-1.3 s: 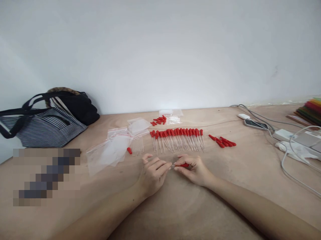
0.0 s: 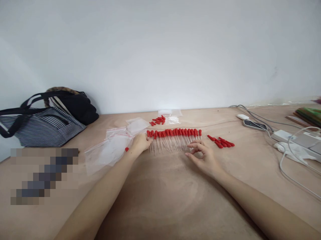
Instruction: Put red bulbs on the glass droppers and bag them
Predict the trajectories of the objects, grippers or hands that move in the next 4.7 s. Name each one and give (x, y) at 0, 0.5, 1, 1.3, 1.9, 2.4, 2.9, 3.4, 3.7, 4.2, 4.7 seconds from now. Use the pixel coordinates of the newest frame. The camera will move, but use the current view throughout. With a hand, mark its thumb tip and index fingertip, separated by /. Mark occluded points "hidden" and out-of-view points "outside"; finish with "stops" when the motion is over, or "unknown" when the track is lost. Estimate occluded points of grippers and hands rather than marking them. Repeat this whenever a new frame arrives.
red rubber bulb: hidden hidden hidden hidden (216, 140) (219, 140) (220, 143) (181, 159) (178, 162) (179, 164) (180, 165)
glass dropper tube: hidden hidden hidden hidden hidden (139, 147) (154, 150) (166, 160) (168, 161) (168, 164) (169, 164)
left hand: (151, 141)/(150, 146) (139, 141)/(139, 142) (146, 141)/(142, 146) (146, 141)/(139, 143) (145, 139)/(141, 143) (144, 136)/(140, 140) (155, 150)/(158, 150) (159, 159)/(165, 160) (159, 160)/(166, 161) (161, 164)/(168, 164) (164, 164)/(167, 165)
right hand: (188, 153)/(188, 148) (188, 154)/(187, 149) (189, 152)/(188, 149) (189, 152)/(188, 149) (211, 140)/(212, 141) (218, 143)/(221, 144) (215, 147)/(218, 149) (181, 161)/(175, 159) (179, 163)/(172, 162) (177, 165)/(174, 167) (175, 166)/(175, 166)

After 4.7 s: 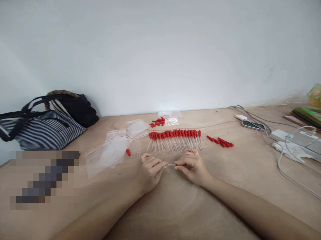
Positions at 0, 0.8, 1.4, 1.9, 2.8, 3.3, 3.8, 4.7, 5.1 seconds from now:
red rubber bulb: (181, 165) (178, 168) (177, 168) (152, 135) stops
glass dropper tube: (170, 165) (170, 167) (169, 167) (147, 143) (152, 145) stops
red rubber bulb: hidden hidden hidden hidden hidden hidden (215, 140) (197, 145) (180, 162)
glass dropper tube: hidden hidden hidden hidden hidden hidden (139, 146) (168, 160) (169, 162)
left hand: (165, 165)/(168, 166) (162, 165)/(170, 167) (164, 166)/(170, 168) (149, 143)/(150, 144) (149, 141)/(147, 147) (142, 144)/(139, 145) (143, 142)/(141, 146) (162, 161)/(166, 161) (162, 161)/(167, 161)
right hand: (176, 167)/(176, 167) (178, 168)/(175, 168) (176, 168)/(175, 168) (189, 151)/(188, 145) (207, 137)/(207, 137) (208, 137)/(209, 139) (217, 137)/(218, 138) (198, 145)/(194, 144) (179, 161)/(178, 163)

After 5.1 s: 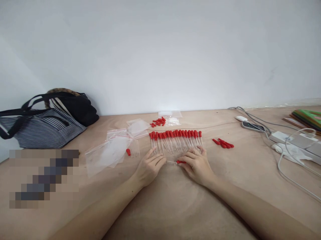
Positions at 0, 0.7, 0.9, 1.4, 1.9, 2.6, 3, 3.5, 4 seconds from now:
red rubber bulb: (181, 162) (179, 166) (179, 166) (179, 166) (181, 161) (193, 138) (206, 133) (201, 134) (201, 134)
glass dropper tube: (170, 162) (170, 164) (170, 164) (170, 165) (171, 163) (184, 151) (208, 146) (203, 144) (203, 144)
left hand: (163, 161)/(167, 161) (163, 163)/(169, 164) (163, 163)/(169, 164) (166, 166)/(171, 166) (167, 165)/(171, 165) (164, 157)/(165, 158) (138, 144)/(133, 146) (139, 142)/(135, 143) (143, 138)/(139, 142)
right hand: (179, 161)/(178, 163) (179, 167)/(178, 169) (179, 168)/(179, 170) (178, 167)/(179, 169) (176, 170)/(174, 159) (186, 145)/(188, 154) (206, 139)/(210, 144) (206, 136)/(210, 141) (214, 141)/(217, 143)

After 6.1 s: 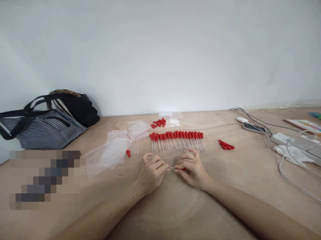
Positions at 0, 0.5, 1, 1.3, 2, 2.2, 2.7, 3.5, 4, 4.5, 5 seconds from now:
red rubber bulb: (181, 169) (181, 168) (179, 167) (179, 148) (181, 129) (176, 131) stops
glass dropper tube: (171, 168) (171, 169) (170, 166) (170, 159) (182, 142) (179, 141) stops
red rubber bulb: hidden hidden hidden hidden hidden hidden hidden (224, 145) (199, 146) (179, 161) (178, 163)
glass dropper tube: hidden hidden hidden hidden hidden hidden hidden (137, 150) (171, 162) stops
left hand: (168, 167)/(169, 169) (170, 168)/(172, 170) (169, 166)/(172, 168) (170, 158)/(171, 156) (143, 148)/(139, 146) (132, 150)/(126, 150) (133, 149)/(128, 150) (141, 141)/(138, 147) (165, 162)/(168, 163) (165, 161)/(166, 163) (162, 161)/(167, 164)
right hand: (176, 170)/(177, 172) (174, 171)/(174, 168) (176, 168)/(173, 167) (180, 161)/(178, 155) (181, 135)/(183, 140) (178, 136)/(180, 140) (182, 136)/(185, 141) (220, 140)/(225, 141) (199, 148)/(196, 144) (178, 162)/(175, 162) (177, 165)/(175, 165)

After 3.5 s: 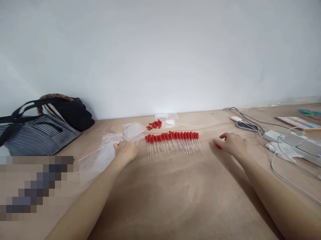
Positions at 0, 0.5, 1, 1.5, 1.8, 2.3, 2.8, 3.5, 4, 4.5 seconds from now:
red rubber bulb: (219, 145) (194, 147) (173, 162) (173, 165) (173, 167) (175, 165) (174, 164) (176, 161) (176, 156) (203, 135)
glass dropper tube: (133, 153) (166, 164) (164, 164) (164, 165) (165, 167) (165, 166) (165, 166) (166, 166) (166, 164) (204, 148)
left hand: (137, 144)/(134, 150) (161, 164)/(164, 165) (161, 163)/(162, 166) (158, 164)/(163, 166) (161, 166)/(164, 168) (163, 166)/(165, 168) (164, 166)/(167, 168) (166, 167)/(170, 169) (168, 166)/(167, 165) (134, 149)/(134, 151)
right hand: (215, 140)/(220, 141) (194, 149)/(192, 145) (174, 164)/(171, 164) (173, 167)/(171, 167) (173, 168)/(171, 170) (171, 168)/(171, 167) (169, 169)/(168, 162) (172, 167)/(175, 165) (170, 164)/(170, 166) (199, 138)/(207, 144)

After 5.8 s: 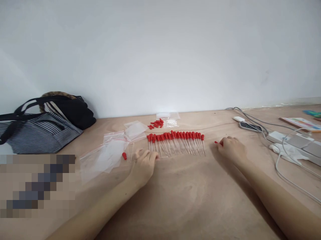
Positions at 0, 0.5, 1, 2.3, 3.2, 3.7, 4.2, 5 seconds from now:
red rubber bulb: (219, 143) (178, 160) (176, 163) (178, 166) (150, 139) (146, 139) stops
glass dropper tube: (157, 157) (165, 162) (166, 164) (168, 167) (143, 147) (147, 150) stops
left hand: (155, 156)/(157, 160) (160, 161)/(162, 162) (160, 162)/(164, 164) (164, 166)/(167, 168) (143, 147)/(145, 149) (146, 145)/(146, 149) (132, 146)/(130, 149) (136, 143)/(131, 148)
right hand: (218, 143)/(221, 146) (178, 163)/(175, 163) (174, 166)/(171, 164) (172, 173)/(169, 161) (201, 142)/(204, 137) (221, 139)/(224, 141) (224, 141)/(228, 143) (222, 147)/(224, 145)

